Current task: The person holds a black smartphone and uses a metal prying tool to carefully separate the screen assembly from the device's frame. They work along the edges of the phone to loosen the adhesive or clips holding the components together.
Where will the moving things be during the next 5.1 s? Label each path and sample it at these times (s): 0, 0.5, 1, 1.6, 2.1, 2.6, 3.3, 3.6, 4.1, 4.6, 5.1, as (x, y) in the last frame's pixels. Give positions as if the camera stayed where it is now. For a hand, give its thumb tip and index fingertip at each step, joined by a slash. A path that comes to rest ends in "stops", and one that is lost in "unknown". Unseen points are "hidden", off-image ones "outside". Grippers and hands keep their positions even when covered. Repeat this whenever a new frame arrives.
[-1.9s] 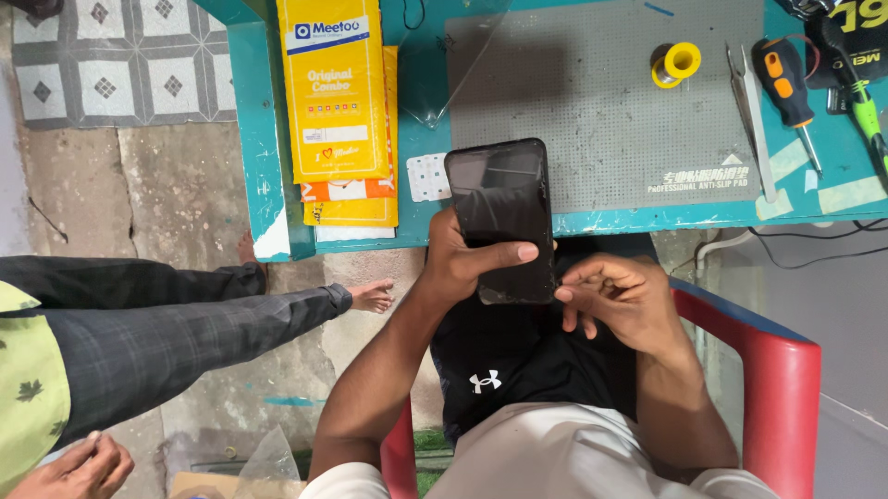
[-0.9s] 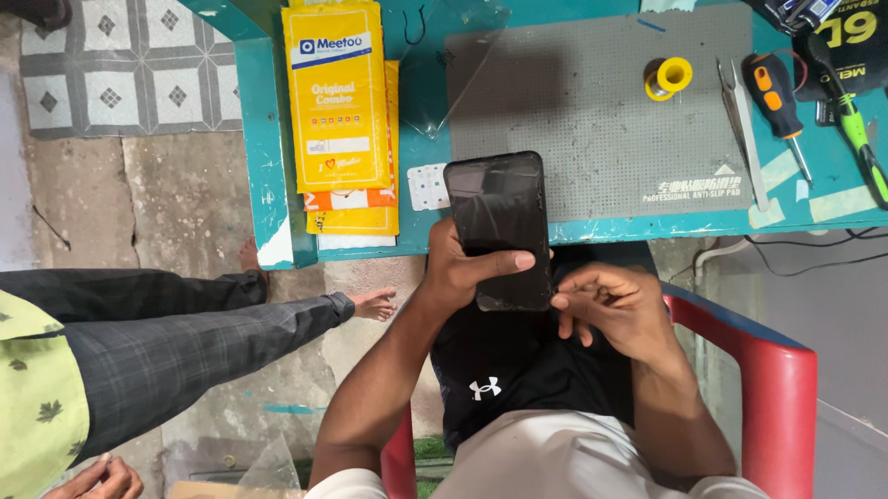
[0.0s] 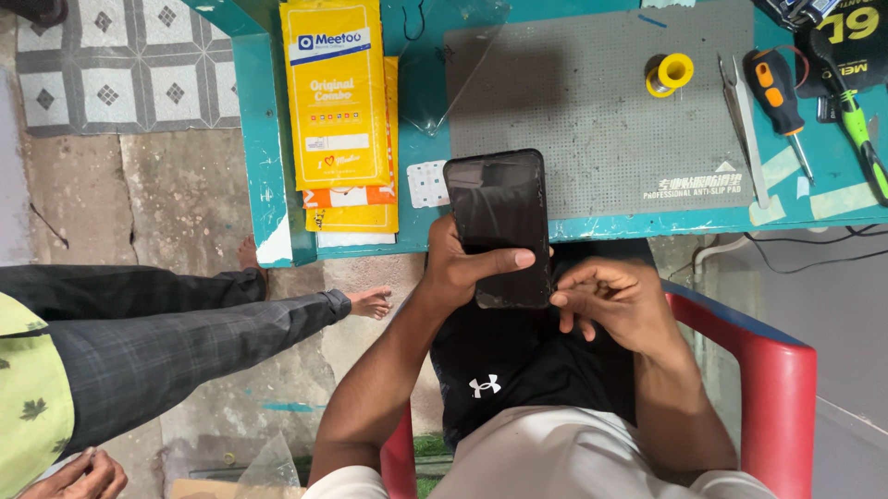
right hand: (560, 294)/(560, 291) (551, 290)/(552, 284) (562, 296)/(562, 289) (561, 299)/(567, 294) (657, 314)/(672, 253) (584, 308)/(596, 272) (567, 296)/(564, 281) (568, 293)/(564, 282) (568, 291)/(564, 280) (566, 290)/(563, 286) (570, 292)/(564, 289)

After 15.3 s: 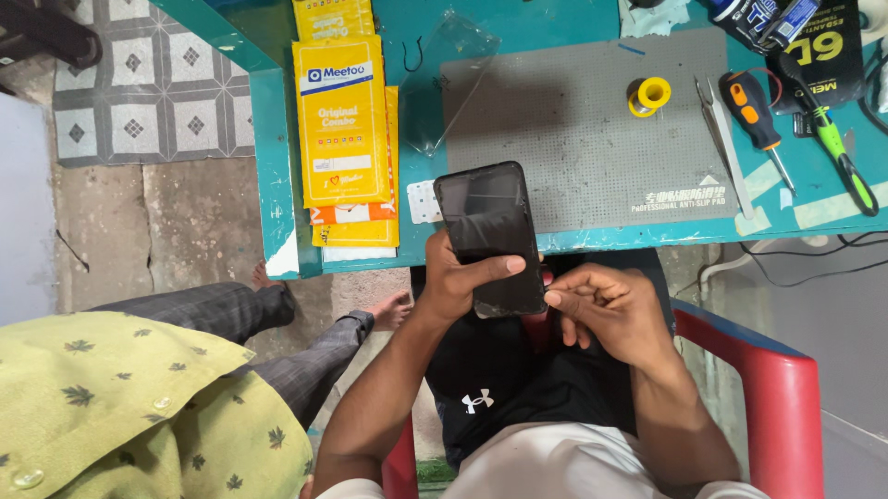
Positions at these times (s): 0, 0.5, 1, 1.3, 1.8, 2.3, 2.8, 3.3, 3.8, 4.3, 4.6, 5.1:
black smartphone: (491, 238) (489, 231) (484, 203) (481, 200) (480, 173) (476, 146) (472, 151) (473, 162) (475, 167) (466, 180) (466, 183) (473, 188)
small SIM card tray: (547, 287) (544, 277) hidden hidden hidden hidden (540, 200) (545, 204) (562, 197) (571, 201) (540, 238) (534, 241)
left hand: (518, 263)/(522, 244) (516, 253)/(520, 229) (511, 242)/(499, 193) (511, 240)/(488, 186) (520, 215)/(485, 165) (516, 183)/(473, 135) (512, 185)/(477, 142) (508, 185)/(473, 145) (507, 191)/(470, 143) (477, 194)/(465, 149) (477, 201)/(460, 147) (498, 201)/(465, 144)
right hand: (547, 292)/(545, 294) (553, 286)/(549, 285) (559, 250)/(555, 243) (550, 253)/(544, 246) (553, 234)/(550, 227) (547, 207)/(547, 206) (548, 200)/(551, 203) (558, 199)/(559, 195) (588, 185)/(591, 185) (584, 200)/(592, 188) (564, 231)/(576, 223) (550, 239)/(558, 235)

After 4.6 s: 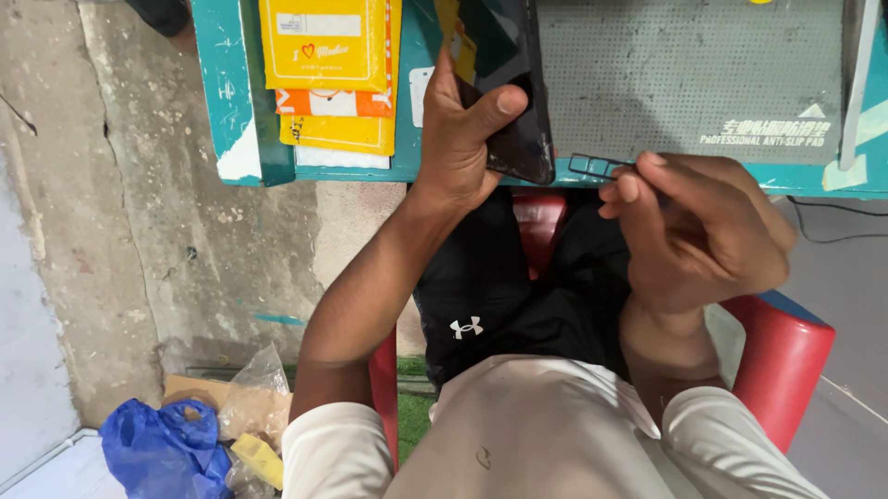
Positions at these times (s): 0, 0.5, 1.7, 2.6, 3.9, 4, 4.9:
black smartphone: (499, 72) (509, 80) (508, 63) (513, 53) (528, 122) (532, 127) (588, 228)
small SIM card tray: (595, 166) (586, 169) (577, 140) hidden hidden hidden hidden
left hand: (515, 101)/(497, 14) (543, 105)/(506, 10) (548, 92)/(499, 18) (541, 144)/(519, 21) (578, 160)/(531, 93) (583, 159)/(530, 98) (582, 283)/(585, 203)
right hand: (630, 159)/(654, 151) (606, 168)/(623, 166) (576, 145)/(589, 136) (551, 191)/(583, 162) (534, 160)/(583, 148) (543, 170)/(597, 153) (635, 282)/(651, 225)

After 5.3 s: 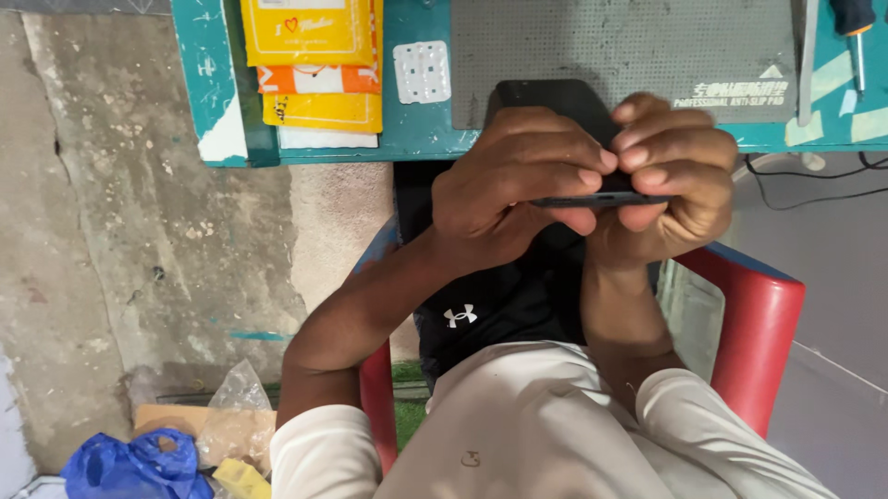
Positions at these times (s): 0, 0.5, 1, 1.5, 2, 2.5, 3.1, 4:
black smartphone: (590, 183) (574, 124) (568, 155) (572, 139) (553, 133) (559, 134) (552, 139) (549, 136)
metal tweezers: (805, 49) (805, 49) (805, 49) (820, 22) (816, 113) (834, 222) (725, 309) (714, 331)
left hand: (593, 231)/(590, 183) (493, 127)/(527, 25) (605, 184)/(592, 148) (597, 182)/(598, 149) (588, 173)/(587, 131) (584, 181)/(595, 131) (586, 168)/(593, 134) (591, 160)/(595, 141)
right hand: (636, 222)/(644, 174) (671, 200)/(699, 167) (578, 223)/(598, 192) (812, 43)/(871, 16) (843, 115)/(834, 101) (886, 272)/(855, 229) (726, 303)/(756, 260) (668, 267)/(701, 268)

